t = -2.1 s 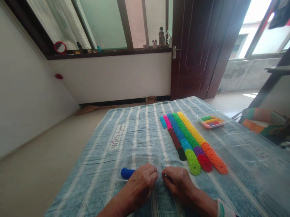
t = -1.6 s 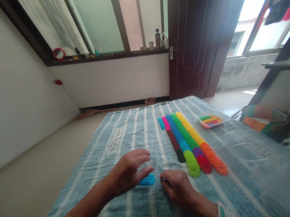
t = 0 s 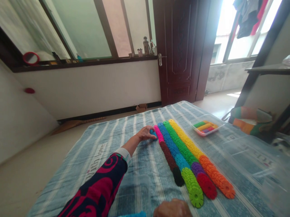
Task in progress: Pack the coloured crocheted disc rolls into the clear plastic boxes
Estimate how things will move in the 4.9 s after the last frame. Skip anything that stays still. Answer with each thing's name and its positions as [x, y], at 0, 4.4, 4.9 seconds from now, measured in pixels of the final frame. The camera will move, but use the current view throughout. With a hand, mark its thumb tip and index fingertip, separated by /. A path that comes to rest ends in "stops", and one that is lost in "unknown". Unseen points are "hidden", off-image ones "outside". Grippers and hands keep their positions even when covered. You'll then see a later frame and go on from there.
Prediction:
left hand: [156, 139]/[155, 133] [160, 127]/[160, 124] [161, 126]/[160, 124]

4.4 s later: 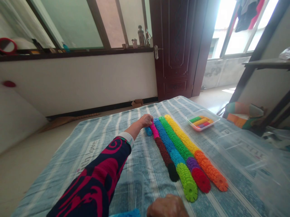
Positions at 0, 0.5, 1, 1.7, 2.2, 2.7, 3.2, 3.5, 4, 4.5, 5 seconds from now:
stack of pink discs: [152, 125] [152, 125] [147, 120] [111, 209] outside outside outside outside outside stops
left hand: [156, 123]/[155, 120] [156, 122]/[155, 120] [147, 122]/[148, 120] [111, 205]/[115, 208] [107, 208]/[107, 214] [108, 207]/[106, 215] [108, 209]/outside [110, 208]/outside [118, 185]/[116, 196] [148, 133]/[149, 134] [157, 127]/[155, 124]

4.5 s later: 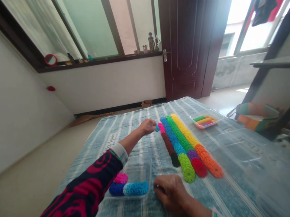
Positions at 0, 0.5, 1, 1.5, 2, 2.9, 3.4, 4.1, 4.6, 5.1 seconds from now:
stack of pink discs: [160, 125] [160, 125] [161, 126] [161, 126] [161, 126] [161, 126] [161, 125] [143, 145] [126, 172] [129, 177]
left hand: [155, 128]/[156, 129] [164, 124]/[162, 121] unknown
right hand: [158, 188]/[157, 192] [157, 190]/[155, 192] [158, 190]/[156, 191] [158, 191]/[156, 192] [156, 191]/[156, 192] [156, 191]/[155, 192] [155, 191]/[156, 192] [161, 179]/[158, 180] [126, 178]/[124, 166] [129, 179]/[128, 180]

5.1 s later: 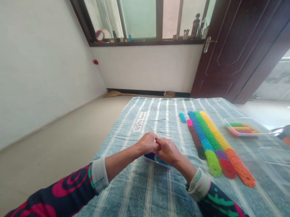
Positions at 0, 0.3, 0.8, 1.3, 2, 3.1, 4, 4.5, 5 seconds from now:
left hand: [158, 148]/[159, 148] [157, 147]/[158, 149] [152, 147]/[156, 147] [152, 148]/[156, 146] [151, 147]/[156, 146] [157, 150]/[157, 152] [158, 148]/[158, 151] [157, 147]/[157, 149] [161, 135]/[162, 134]
right hand: [157, 148]/[155, 149] [157, 149]/[156, 150] [157, 151]/[156, 150] [158, 150]/[157, 152] [162, 150]/[155, 149] [163, 149]/[156, 143] [160, 149]/[156, 147] [163, 144]/[159, 140] [187, 158]/[185, 161]

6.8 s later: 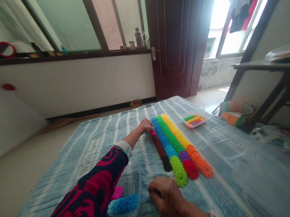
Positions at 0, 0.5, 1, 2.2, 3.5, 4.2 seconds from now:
stack of pink discs: [152, 132] [153, 132] [152, 132] [122, 184] [125, 195] [127, 195]
left hand: [153, 131]/[154, 130] [152, 132]/[154, 132] [152, 131]/[153, 131] [121, 184]/[121, 183] [120, 198]/[125, 196] [124, 202]/[126, 205]
right hand: [153, 194]/[149, 196] [153, 193]/[149, 196] [153, 193]/[149, 196] [125, 192]/[120, 178] [127, 194]/[122, 188] [128, 193]/[122, 184]

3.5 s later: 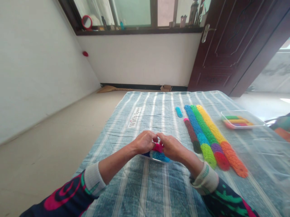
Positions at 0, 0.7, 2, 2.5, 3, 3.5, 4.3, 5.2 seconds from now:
left hand: [156, 146]/[158, 147] [159, 150]/[159, 152] [161, 148]/[159, 149] [154, 139]/[154, 141] [158, 129]/[157, 132] [178, 121]/[177, 122] [184, 119]/[184, 118] [187, 119]/[186, 119]
right hand: [160, 147]/[157, 142] [161, 147]/[156, 139] [163, 146]/[156, 139] [170, 141]/[165, 139] [185, 162]/[180, 164] [182, 159]/[178, 163] stops

